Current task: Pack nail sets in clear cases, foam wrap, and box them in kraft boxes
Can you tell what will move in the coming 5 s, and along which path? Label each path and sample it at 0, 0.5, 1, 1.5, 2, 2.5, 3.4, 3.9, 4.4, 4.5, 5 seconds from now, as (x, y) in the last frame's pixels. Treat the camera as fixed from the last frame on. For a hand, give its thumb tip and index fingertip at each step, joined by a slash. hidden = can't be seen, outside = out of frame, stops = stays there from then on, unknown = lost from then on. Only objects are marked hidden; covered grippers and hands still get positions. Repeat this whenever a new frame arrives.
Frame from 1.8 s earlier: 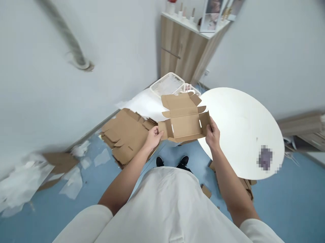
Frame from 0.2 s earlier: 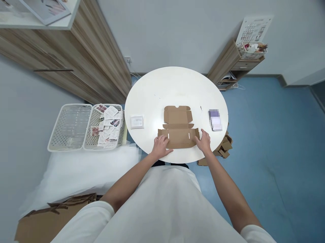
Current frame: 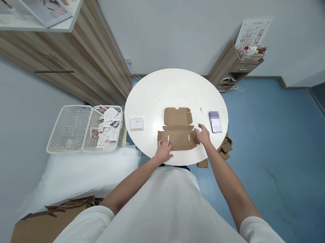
kraft cardboard mailer box: (178, 130) (177, 130) (176, 129) (175, 131) (175, 130) (174, 131) (172, 133) (173, 132) (177, 130) stops
left hand: (172, 155)/(173, 146) (170, 148)/(174, 146) (174, 146)/(172, 130) (173, 146)/(174, 129) (164, 145)/(152, 137) (163, 142)/(161, 138) (162, 145)/(161, 144) (172, 152)/(165, 132) (176, 149)/(168, 130) (176, 148)/(169, 131) (179, 148)/(170, 131)
right hand: (195, 129)/(198, 124) (191, 119)/(190, 119) (192, 121)/(189, 123) (184, 139)/(184, 125) (182, 146)/(181, 129) (179, 148)/(180, 131) (182, 153)/(177, 134) (184, 150)/(178, 132) (194, 138)/(199, 127) (198, 136)/(201, 129) (191, 136)/(192, 134)

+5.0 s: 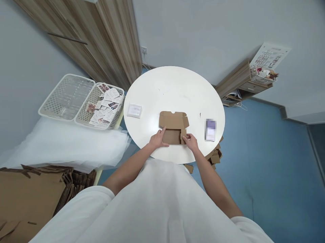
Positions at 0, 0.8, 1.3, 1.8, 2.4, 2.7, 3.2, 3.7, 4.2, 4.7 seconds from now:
kraft cardboard mailer box: (173, 128) (175, 129) (177, 126) stops
white foam-wrapped nail case: (135, 111) (135, 111) (135, 111) (135, 111) (135, 110) (135, 112) (154, 118) (180, 133) (178, 133) (175, 132)
left hand: (169, 146)/(165, 128) (168, 144)/(163, 130) (172, 143)/(168, 131) (158, 136)/(151, 127) (130, 113)/(127, 108) (133, 114)/(134, 111) (150, 121)/(149, 117) (174, 135)/(174, 130) (173, 138)/(174, 132) (168, 133)/(167, 129)
right hand: (184, 137)/(185, 136) (184, 140)/(186, 139) (184, 142)/(187, 136) (184, 136)/(187, 131) (139, 115)/(145, 112) (139, 115)/(142, 112) (159, 123)/(162, 120) (183, 138)/(183, 134) (181, 140)/(179, 136) (186, 137)/(186, 135)

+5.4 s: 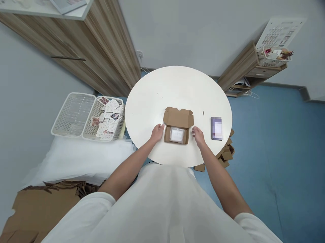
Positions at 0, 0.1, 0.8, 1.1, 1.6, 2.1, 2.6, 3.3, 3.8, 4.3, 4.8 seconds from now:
kraft cardboard mailer box: (178, 126) (178, 126) (178, 132) (177, 136) (177, 138) (176, 139) (174, 139) (175, 134) (176, 135) stops
left hand: (163, 125)/(162, 125) (160, 118)/(162, 121) (160, 124)/(168, 126) (162, 131)/(166, 134) (167, 140)/(165, 134) (168, 142)/(164, 137) (165, 151)/(164, 137) (164, 133)/(164, 125) (165, 133)/(165, 127) (164, 129)/(163, 130) (165, 135)/(165, 133)
right hand: (195, 127)/(192, 127) (197, 122)/(192, 123) (196, 128)/(189, 126) (198, 136)/(190, 135) (191, 139)/(193, 142) (186, 141)/(188, 140) (183, 153)/(186, 141) (189, 132)/(186, 136) (190, 133)/(186, 133) (189, 134)/(187, 132) (187, 139)/(186, 134)

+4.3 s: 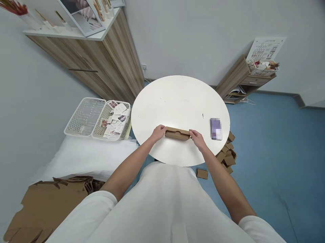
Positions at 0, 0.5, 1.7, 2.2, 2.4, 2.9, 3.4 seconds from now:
kraft cardboard mailer box: (177, 134) (176, 136) (187, 151) (241, 162) (260, 159) hidden hidden
left hand: (167, 128)/(166, 129) (168, 134)/(168, 132) (183, 152)/(178, 144) unknown
right hand: (190, 132)/(188, 131) (188, 137)/(187, 134) (197, 155)/(199, 153) (250, 170)/(253, 168) unknown

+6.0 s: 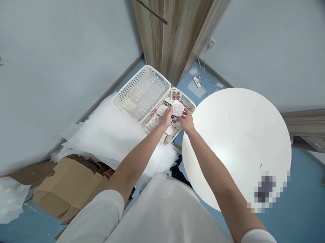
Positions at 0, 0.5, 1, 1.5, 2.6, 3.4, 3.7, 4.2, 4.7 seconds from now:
white card of press-on nails: (177, 109) (180, 126) (224, 179) (249, 203) (219, 177) (191, 146) (194, 147) (195, 141) (195, 141)
left hand: (171, 106)/(176, 107) (182, 128)/(183, 123) (224, 180)/(223, 177) (245, 205)/(239, 196) (214, 183)/(216, 167) (186, 149)/(190, 140) (187, 156)/(190, 148) (188, 153)/(191, 144) unknown

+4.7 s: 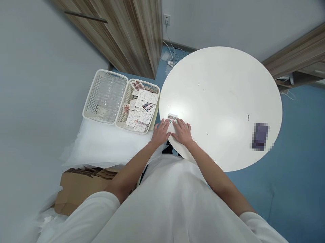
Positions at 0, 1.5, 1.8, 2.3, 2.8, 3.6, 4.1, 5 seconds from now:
clear plastic case: hidden hidden hidden hidden (101, 107) (150, 141) (212, 152) (227, 146)
right hand: (173, 133)/(174, 123) (136, 145)/(132, 140) (120, 126)/(115, 119) (107, 109)/(107, 104) (104, 108)/(105, 105) (156, 146)/(159, 139) (219, 164)/(218, 155) (231, 154)/(235, 142)

